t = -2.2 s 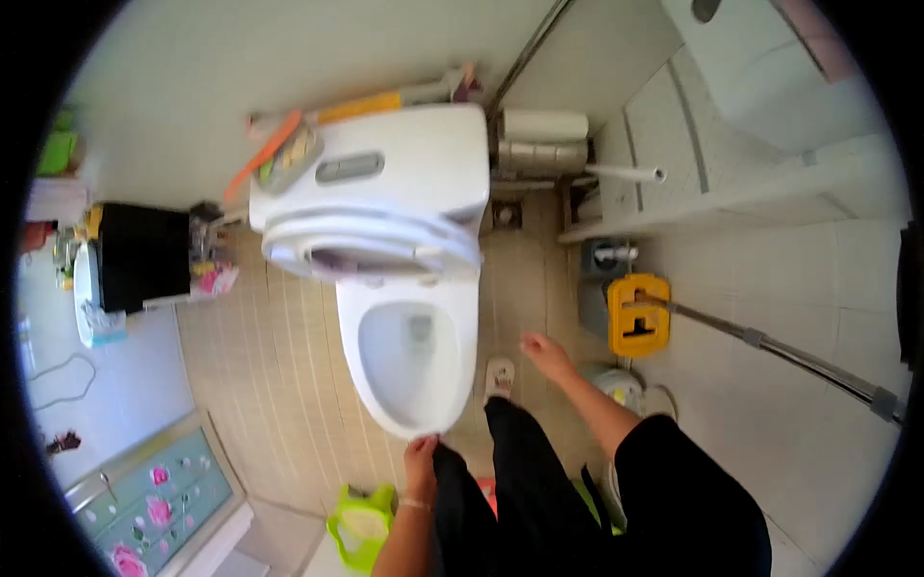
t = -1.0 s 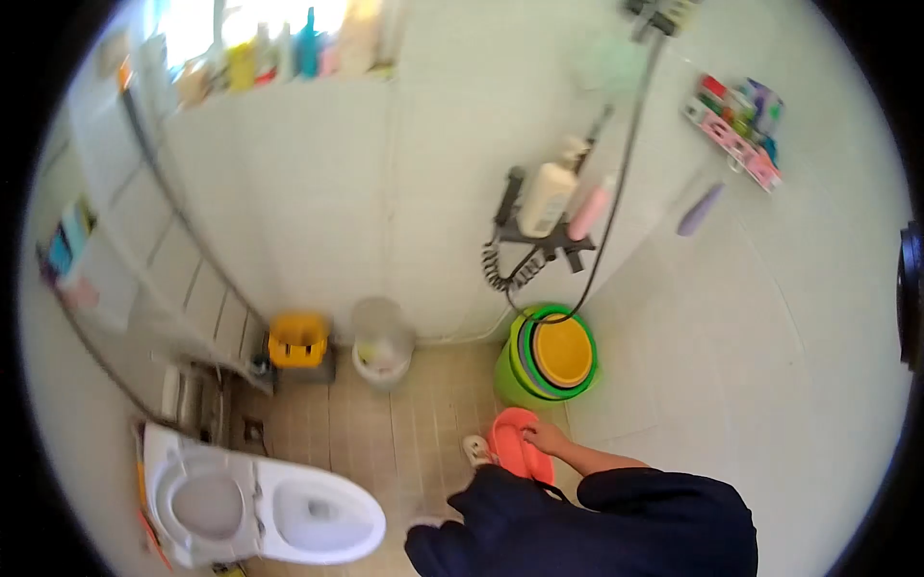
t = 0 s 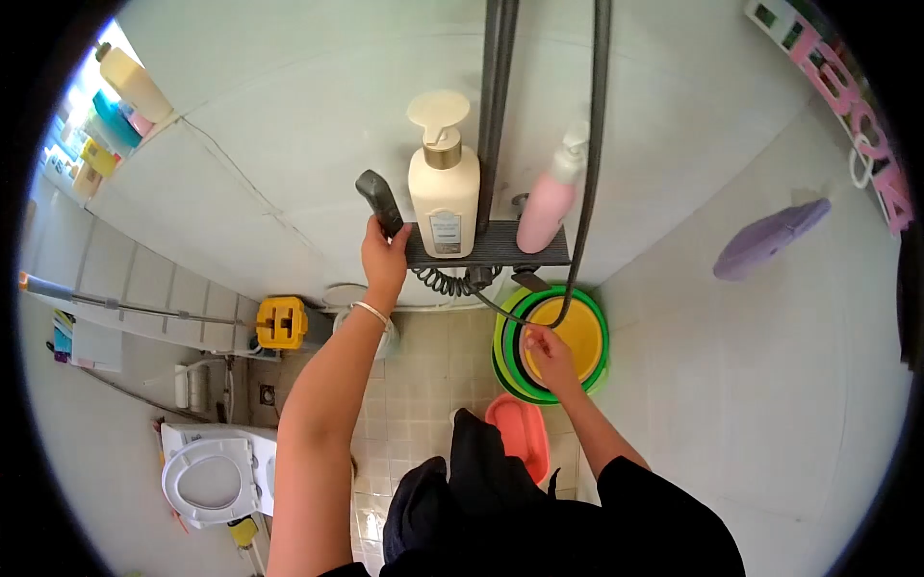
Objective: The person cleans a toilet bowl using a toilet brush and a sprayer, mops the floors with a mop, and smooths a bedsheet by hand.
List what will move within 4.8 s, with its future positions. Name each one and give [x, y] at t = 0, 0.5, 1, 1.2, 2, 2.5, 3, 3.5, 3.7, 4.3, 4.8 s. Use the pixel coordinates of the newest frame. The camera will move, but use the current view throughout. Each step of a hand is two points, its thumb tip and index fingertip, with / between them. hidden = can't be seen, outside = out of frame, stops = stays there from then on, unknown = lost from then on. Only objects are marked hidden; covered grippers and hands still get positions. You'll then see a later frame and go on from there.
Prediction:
dark handheld sprayer with coiled hose: [384, 211] [304, 271] [291, 382] [316, 446] [318, 483] [326, 494] [325, 509] [319, 527] [319, 525] [316, 531] [283, 533]
dark faucet lever: [530, 281] [530, 281] [530, 281] [530, 281] [522, 283] [518, 285] [532, 280] [505, 301] [501, 305] [502, 304] [301, 509]
left hand: [406, 224]/[392, 218] [318, 251]/[322, 247] [319, 374]/[305, 371] [332, 432]/[325, 432] [330, 464]/[328, 466] [338, 476]/[334, 478] [348, 491]/[341, 491] [334, 512]/[330, 515] [335, 510]/[329, 513] [331, 515]/[327, 519] [299, 519]/[299, 515]
right hand: [531, 340]/[531, 330] [534, 299]/[552, 274] [491, 329]/[487, 322] [486, 306]/[480, 299] [525, 279]/[544, 268] [518, 275]/[532, 274] [540, 260]/[540, 251] [520, 265]/[533, 265] [521, 263]/[534, 268] [527, 254]/[539, 265] [293, 539]/[282, 524]

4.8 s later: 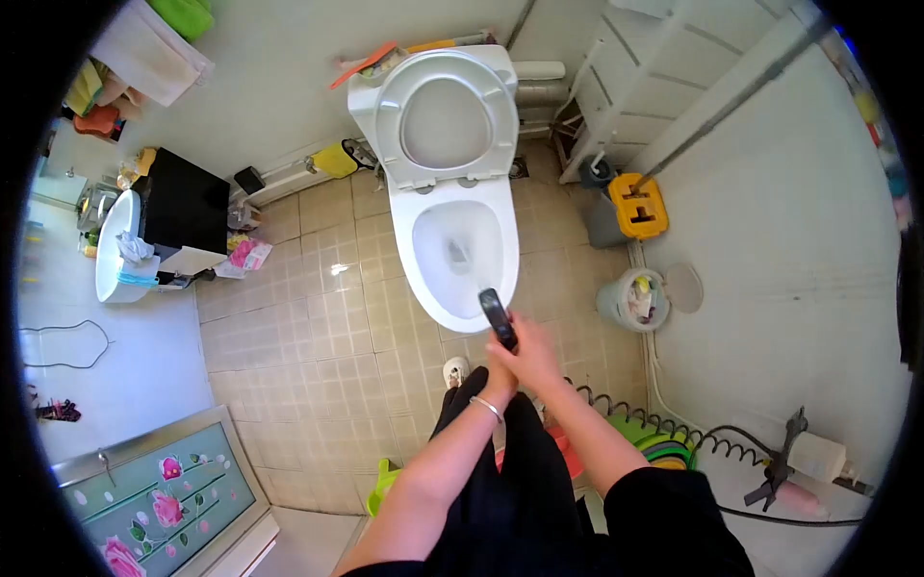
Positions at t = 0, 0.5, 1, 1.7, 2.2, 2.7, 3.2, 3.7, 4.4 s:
dark handheld sprayer with coiled hose: [501, 325] [430, 264] [435, 222] [455, 209] [446, 173] [442, 183] [410, 183] [463, 121] [456, 341]
left hand: [516, 333]/[506, 321] [460, 341]/[451, 321] [419, 304]/[412, 294] [477, 231]/[469, 217] [465, 191]/[455, 177] [462, 200]/[452, 188] [433, 192]/[425, 187] [485, 142]/[479, 128] [489, 353]/[488, 349]
right hand: [498, 344]/[512, 317] [428, 271]/[436, 259] [431, 228]/[440, 218] [445, 212]/[457, 201] [451, 155]/[443, 153] [441, 143]/[433, 141] [405, 188]/[411, 174] [452, 129]/[464, 109] [458, 350]/[461, 334]

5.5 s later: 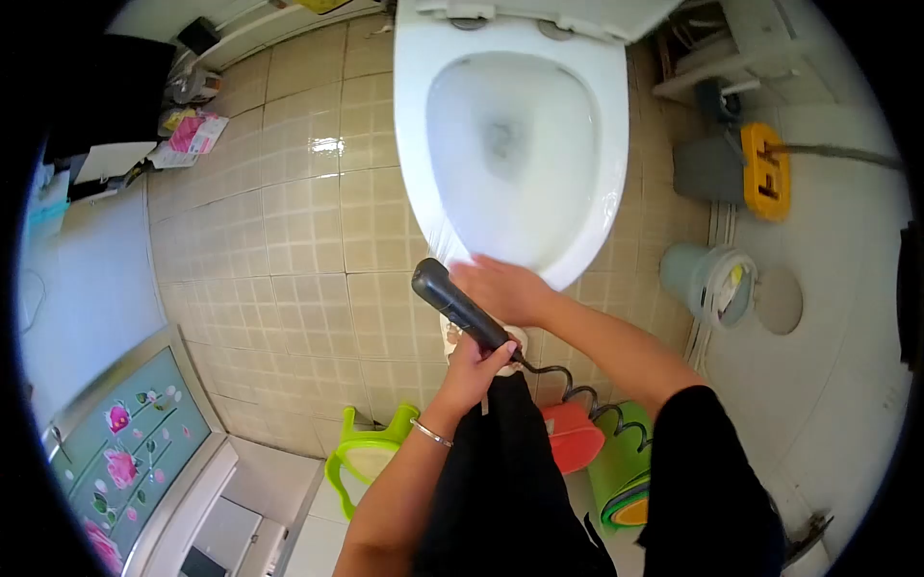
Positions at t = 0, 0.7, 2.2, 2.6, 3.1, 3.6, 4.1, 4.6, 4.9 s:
dark handheld sprayer with coiled hose: [465, 312] [386, 182] [702, 128] [773, 146] [661, 69] [540, 47] [477, 81] outside outside
white toilet seat with pink pads: [549, 13] [549, 13] outside [550, 14] [513, 166] [516, 153] stops
left hand: [510, 343]/[510, 336] [422, 214]/[415, 213] unknown
right hand: [479, 297]/[456, 275] [383, 98]/[377, 92] [693, 133]/[706, 136] [767, 148]/[772, 157] [658, 74]/[666, 79] [542, 47]/[552, 37] [436, 30]/[415, 1] [485, 3]/outside unknown

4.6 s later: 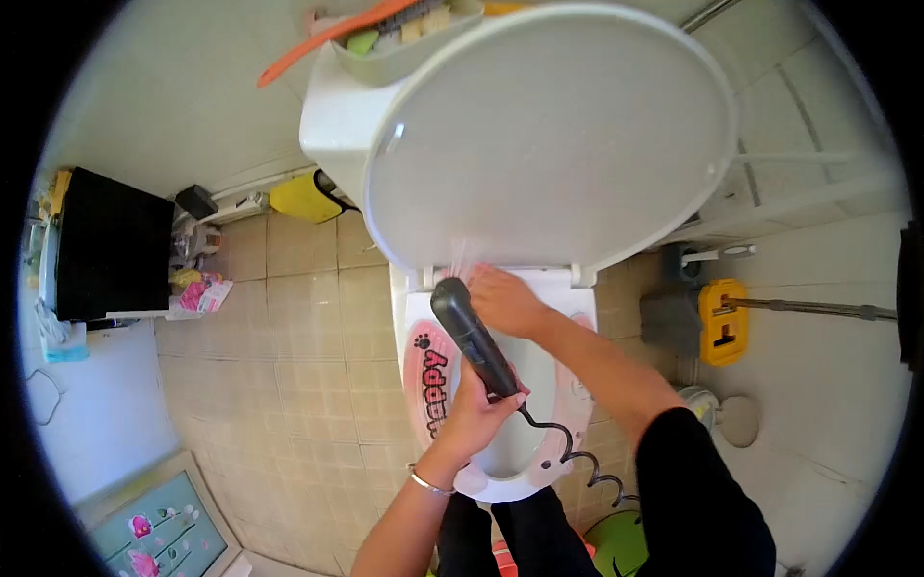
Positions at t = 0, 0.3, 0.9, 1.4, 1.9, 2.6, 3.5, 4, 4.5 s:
dark handheld sprayer with coiled hose: [475, 340] [504, 319] [546, 391] [551, 514] [542, 532] [510, 523] [622, 537] [531, 547] [525, 449]
white toilet seat with pink pads: [495, 397] [495, 397] [495, 397] [495, 397] [495, 397] [495, 397] [510, 427] [593, 304] [595, 271]
white toilet lid: [546, 144] [546, 144] [546, 144] [546, 144] [546, 144] [546, 144] [546, 144] [546, 144] [557, 184]
left hand: [523, 395]/[495, 354] [564, 406]/[534, 342] [567, 439]/[549, 405] [490, 528]/[485, 513] [515, 517]/[515, 494] [488, 526]/[471, 508] [482, 516]/[482, 513] [443, 296]/[455, 296] [521, 80]/outside
right hand: [470, 308]/[452, 279] [505, 164]/[479, 113] [534, 419]/[543, 389] [543, 522]/[556, 508] [535, 539]/[546, 527] [510, 530]/[520, 515] [611, 542]/[626, 530] [530, 554]/[540, 540] [519, 459]/[543, 441]

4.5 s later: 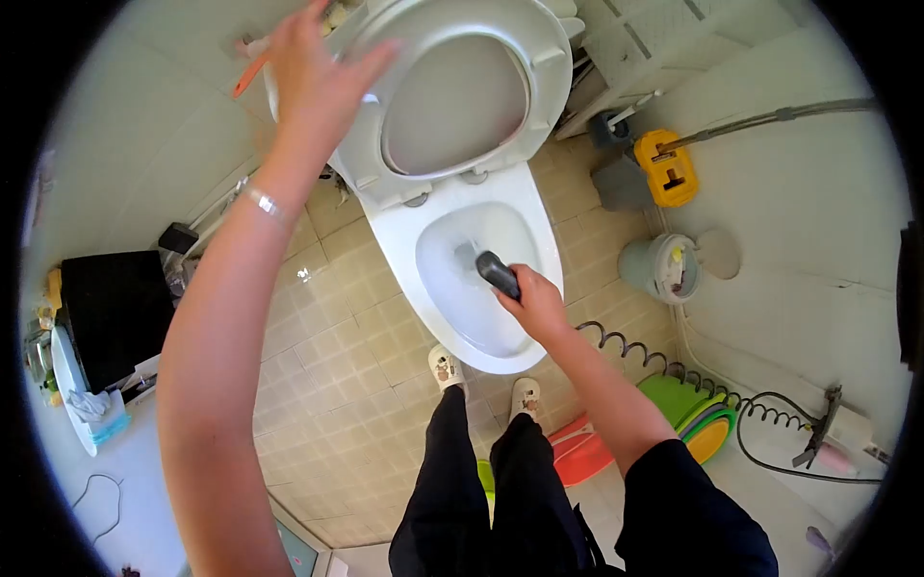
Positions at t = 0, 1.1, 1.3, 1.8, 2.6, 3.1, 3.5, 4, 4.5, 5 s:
dark handheld sprayer with coiled hose: [502, 278] [416, 217] [463, 178] [629, 85] outside outside [299, 10] outside [665, 94] [423, 366]
white toilet seat with pink pads: [455, 101] hidden hidden [513, 293] [447, 124] stops
white toilet lid: [453, 87] [492, 275] [492, 275] [490, 215] [444, 92] stops
soap tray with orange brush: [310, 29] [310, 29] [310, 29] [310, 29] [312, 22] [249, 65] [186, 118] [241, 76] [248, 45] [260, 52]
left hand: [385, 37]/[334, 3] [525, 376]/[543, 349] [525, 377]/[546, 349] [486, 268]/[544, 204] [302, 34]/[293, 51] [234, 97]/[228, 98] [175, 150]/[172, 155] [224, 106]/[221, 113] [224, 73]/[217, 87] [366, 320]/[368, 311]
right hand: [501, 287]/[513, 268] [423, 227]/[435, 214] [458, 194]/[476, 185] [621, 93]/[635, 97] outside outside [266, 31]/[304, 24] outside [636, 90]/[658, 109] [428, 384]/[435, 357]

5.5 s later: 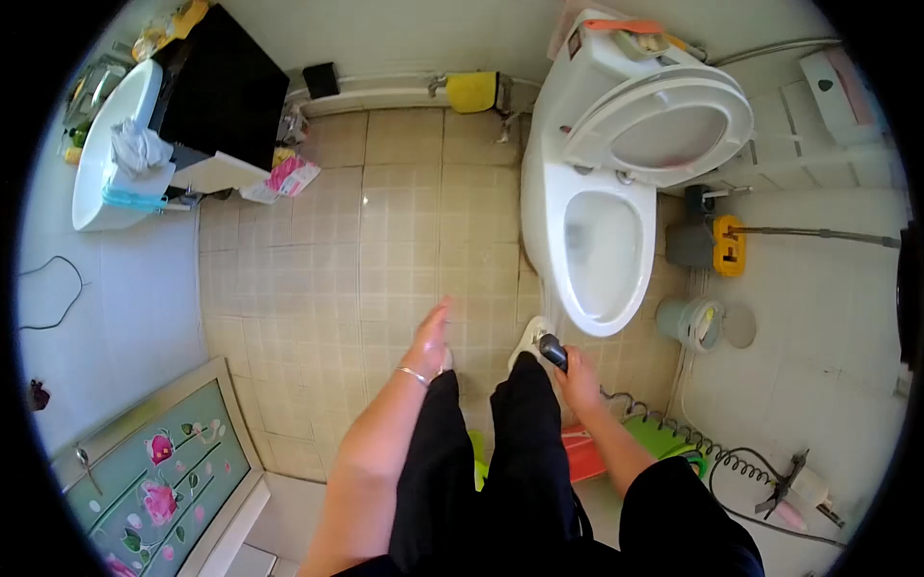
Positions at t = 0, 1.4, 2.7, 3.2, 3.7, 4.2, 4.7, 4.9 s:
dark handheld sprayer with coiled hose: [559, 356] [411, 439] [470, 355] [521, 400] [575, 434] [659, 430] [678, 448] [671, 446]
right hand: [556, 368]/[565, 350] [409, 440]/[407, 432] [460, 362]/[466, 345] [511, 403]/[521, 390] [565, 440]/[576, 430] [662, 424]/[661, 421] [687, 444]/[680, 446] [679, 440]/[677, 443]

